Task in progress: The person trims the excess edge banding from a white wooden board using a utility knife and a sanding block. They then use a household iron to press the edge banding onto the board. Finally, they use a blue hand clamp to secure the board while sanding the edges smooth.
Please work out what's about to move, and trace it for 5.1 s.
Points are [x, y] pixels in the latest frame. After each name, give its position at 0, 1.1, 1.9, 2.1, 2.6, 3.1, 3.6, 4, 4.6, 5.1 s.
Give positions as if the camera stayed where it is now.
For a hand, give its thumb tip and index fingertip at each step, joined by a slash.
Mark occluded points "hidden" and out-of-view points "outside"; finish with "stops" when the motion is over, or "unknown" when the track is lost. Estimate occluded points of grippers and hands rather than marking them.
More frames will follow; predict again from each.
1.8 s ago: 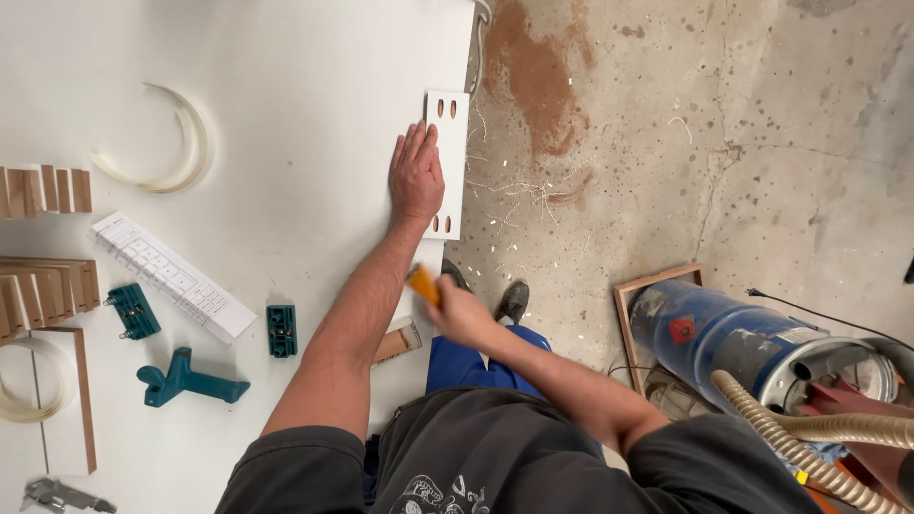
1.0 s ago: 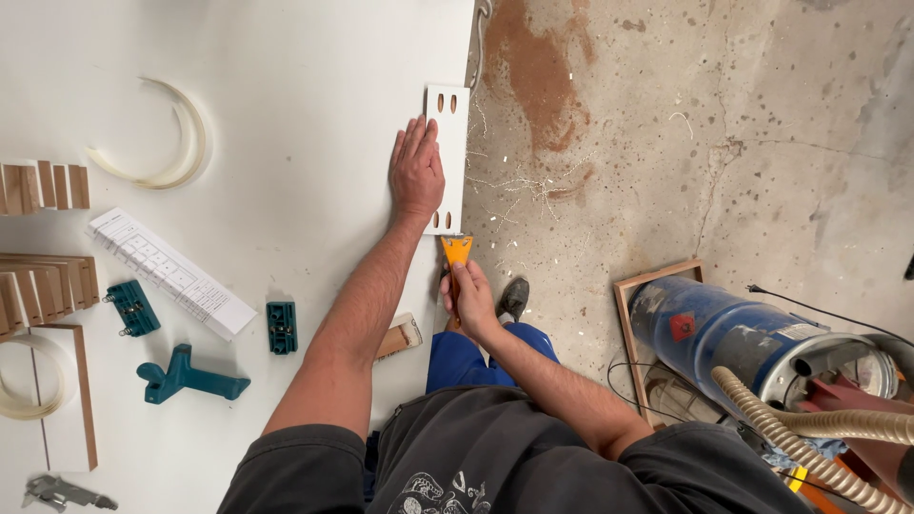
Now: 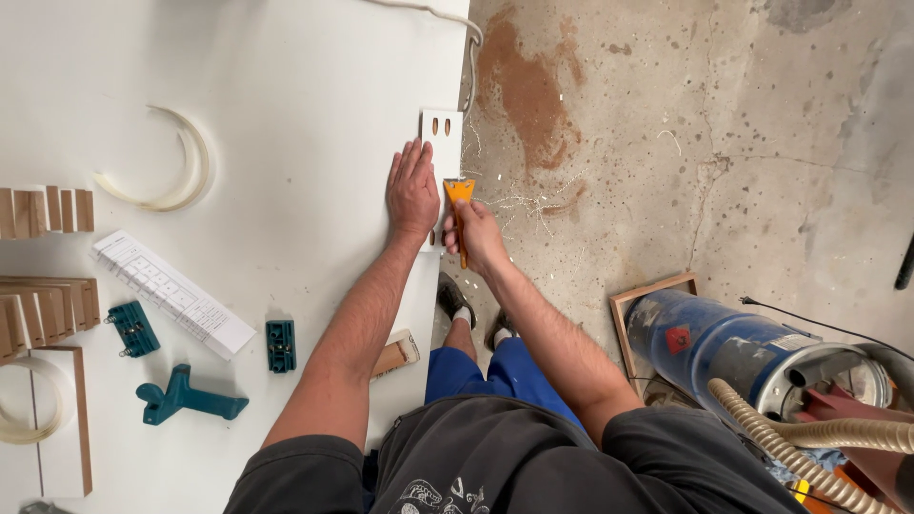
orange scraper knife: [460, 210] [539, 223] [498, 317] [411, 310] [392, 288] stops
wooden sanding block: [394, 354] [394, 354] [394, 354] [394, 354] [380, 356] [477, 265] [457, 215] [451, 245] [463, 171] [457, 218]
left hand: [430, 163]/[429, 143] [458, 174]/[437, 143] [525, 190]/[507, 190] [413, 179]/[408, 202] [427, 152]/[416, 120] [440, 162]/[434, 134] [430, 161]/[430, 141] stops
right hand: [460, 202]/[451, 208] [541, 224]/[529, 221] [490, 327]/[492, 300] [413, 313]/[410, 298] [384, 372]/[369, 355] [487, 266]/[484, 242] [450, 229]/[453, 214] [446, 259]/[449, 244] [454, 186]/[456, 172] [453, 232]/[450, 216]

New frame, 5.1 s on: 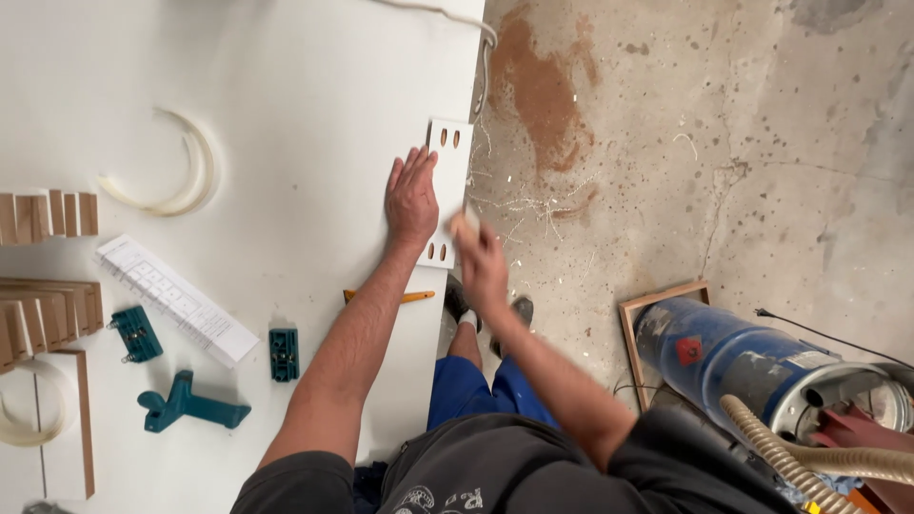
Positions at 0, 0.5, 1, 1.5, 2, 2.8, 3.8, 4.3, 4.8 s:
white board with pocket holes: [444, 193] [443, 194] [444, 194] [445, 195] [443, 194] [475, 214] [562, 284] [484, 234] [444, 214]
wooden sanding block: [464, 228] [462, 198] [461, 232] [454, 262] [455, 280] [408, 354] stops
left hand: [433, 170]/[436, 153] [432, 171]/[436, 155] [431, 171]/[435, 155] [430, 170]/[435, 155] [429, 169]/[434, 154] [473, 200]/[461, 171] [561, 278]/[556, 251] [451, 203]/[440, 196] [453, 191]/[445, 158]
right hand: [460, 246]/[458, 230] [458, 218]/[455, 202] [458, 248]/[452, 236] [458, 279]/[450, 266] [448, 293]/[439, 282] [463, 254]/[471, 236] [575, 295]/[603, 274] [489, 235]/[492, 226] [451, 223]/[473, 215]

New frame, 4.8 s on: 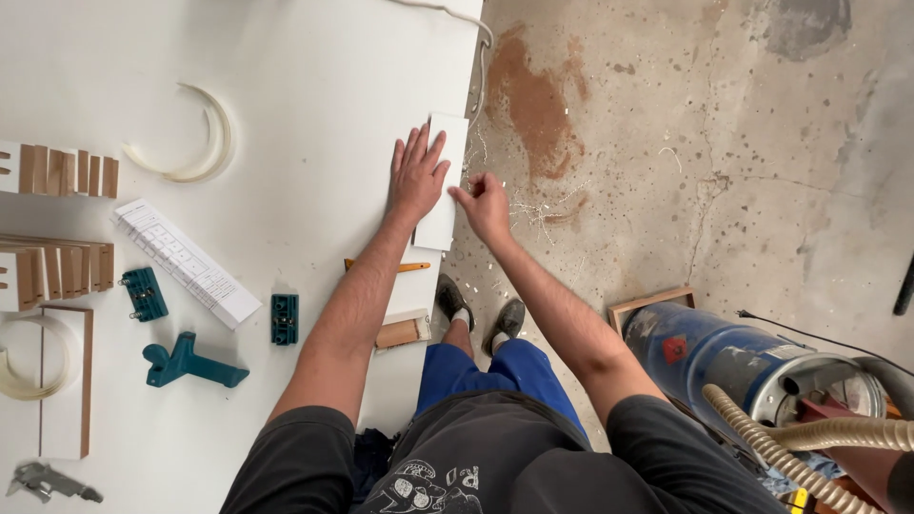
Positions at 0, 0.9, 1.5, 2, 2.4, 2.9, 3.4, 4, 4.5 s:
wooden sanding block: [401, 331] [475, 262] [469, 201] [470, 169] [475, 132] [474, 148] [470, 167] [459, 231] [474, 116]
right hand: [448, 193]/[468, 187] [486, 249]/[483, 235] [461, 205]/[462, 194] [467, 173]/[467, 161] [465, 136]/[466, 123] [465, 158]/[467, 146] [462, 176]/[460, 172] [451, 249]/[450, 240] [458, 129]/[455, 124]

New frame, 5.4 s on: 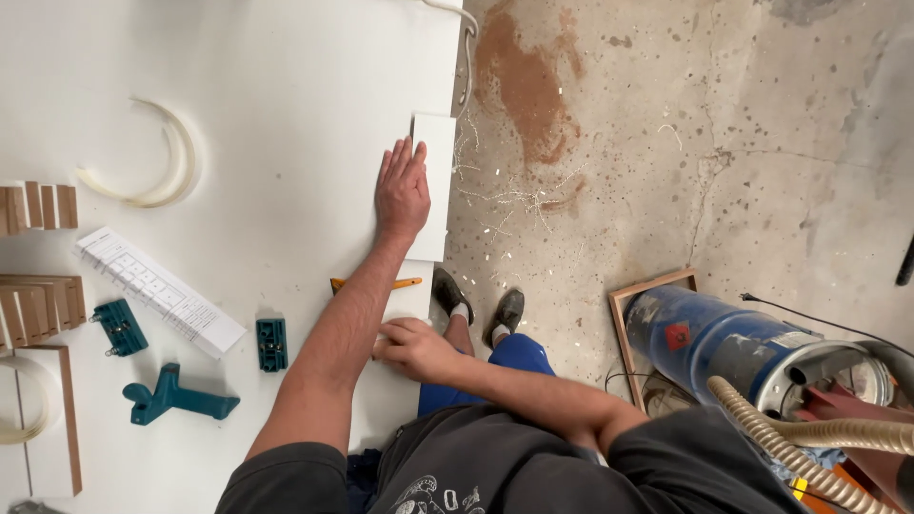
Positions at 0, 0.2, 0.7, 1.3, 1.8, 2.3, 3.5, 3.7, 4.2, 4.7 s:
orange scraper knife: [393, 284] [393, 284] [427, 312] [441, 293] [446, 226] [459, 150] [396, 296] stops
wooden sanding block: [386, 340] [388, 360] [388, 360] [388, 360] [388, 360] [388, 360] [379, 365] [396, 361] [458, 257] [463, 122]
right hand: [376, 357]/[374, 352] [367, 344]/[371, 336] [425, 323]/[435, 311] [439, 291]/[432, 294] [446, 216]/[441, 221] [460, 136]/[451, 143] [372, 372]/[375, 360] [396, 362]/[385, 340] [451, 273]/[459, 252] [457, 141]/[463, 120]

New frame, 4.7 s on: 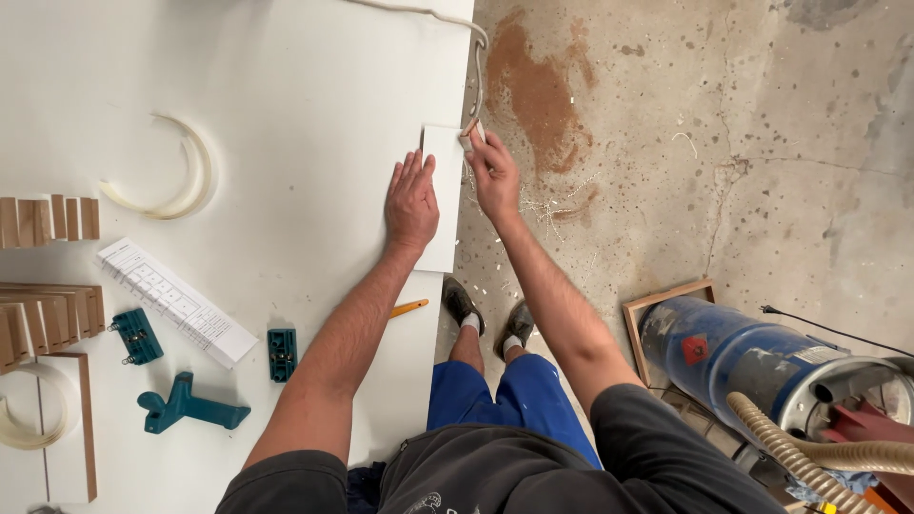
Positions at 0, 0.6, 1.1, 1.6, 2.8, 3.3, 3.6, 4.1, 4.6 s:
white board with pocket holes: [438, 198] [439, 200] [439, 198] [440, 198] [436, 200] [441, 199] [441, 201] [441, 209] [565, 277]
wooden sanding block: [474, 138] [465, 193] [463, 228] [462, 253] [459, 199] [454, 263] [403, 361] stops
left hand: [431, 175]/[433, 156] [431, 176]/[433, 157] [432, 175]/[433, 156] [432, 175]/[434, 158] [426, 177]/[427, 161] [427, 179]/[432, 161] [428, 179]/[432, 161] [439, 184]/[433, 164] [564, 246]/[544, 250]
right hand: [469, 156]/[475, 135] [458, 210]/[459, 192] [456, 239]/[452, 225] [461, 268]/[453, 256] [451, 200]/[448, 195] [461, 274]/[456, 262] [401, 374]/[391, 371] [447, 237]/[454, 229] [641, 158]/[570, 154]

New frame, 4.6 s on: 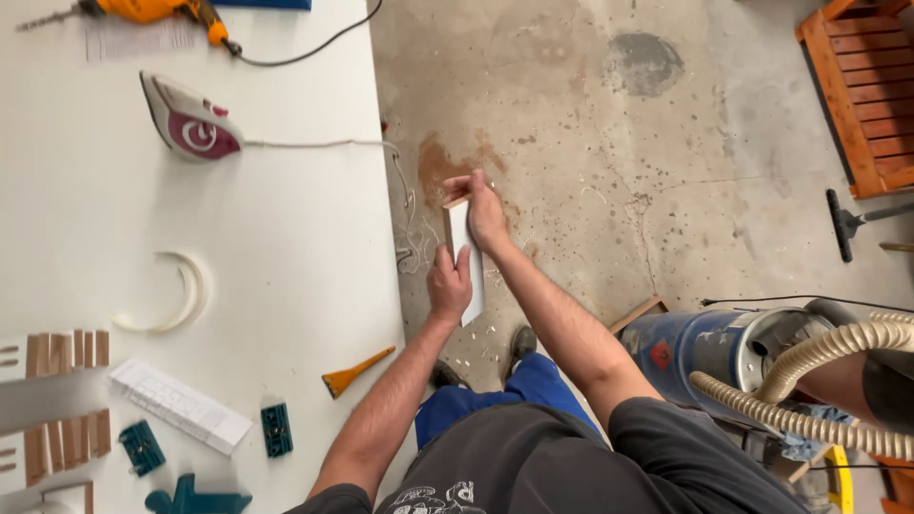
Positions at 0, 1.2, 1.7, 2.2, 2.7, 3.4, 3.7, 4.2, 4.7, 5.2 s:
white board with pocket holes: [464, 261] [377, 207] [310, 241] [220, 330] [251, 260] outside outside stops
white board with pocket holes: [11, 463] [11, 463] [11, 463] [11, 463] [11, 463] [11, 463] [11, 463] outside [146, 345] [247, 177]
left hand: [467, 250]/[457, 259] [357, 191]/[358, 201] [283, 232]/[287, 241] [180, 349]/[199, 343] [234, 264]/[237, 278] [293, 375]/[295, 367] [192, 415]/[189, 428] [11, 412]/outside [184, 295]/[141, 377] [364, 180]/[322, 192]
right hand: [479, 172]/[443, 185] [404, 199]/[388, 188] [251, 155]/[247, 157] [314, 256]/[310, 255] [287, 256]/[222, 247] outside [16, 337]/[12, 334] [333, 264]/[350, 257] [260, 267]/[236, 269] [275, 156]/[270, 156]

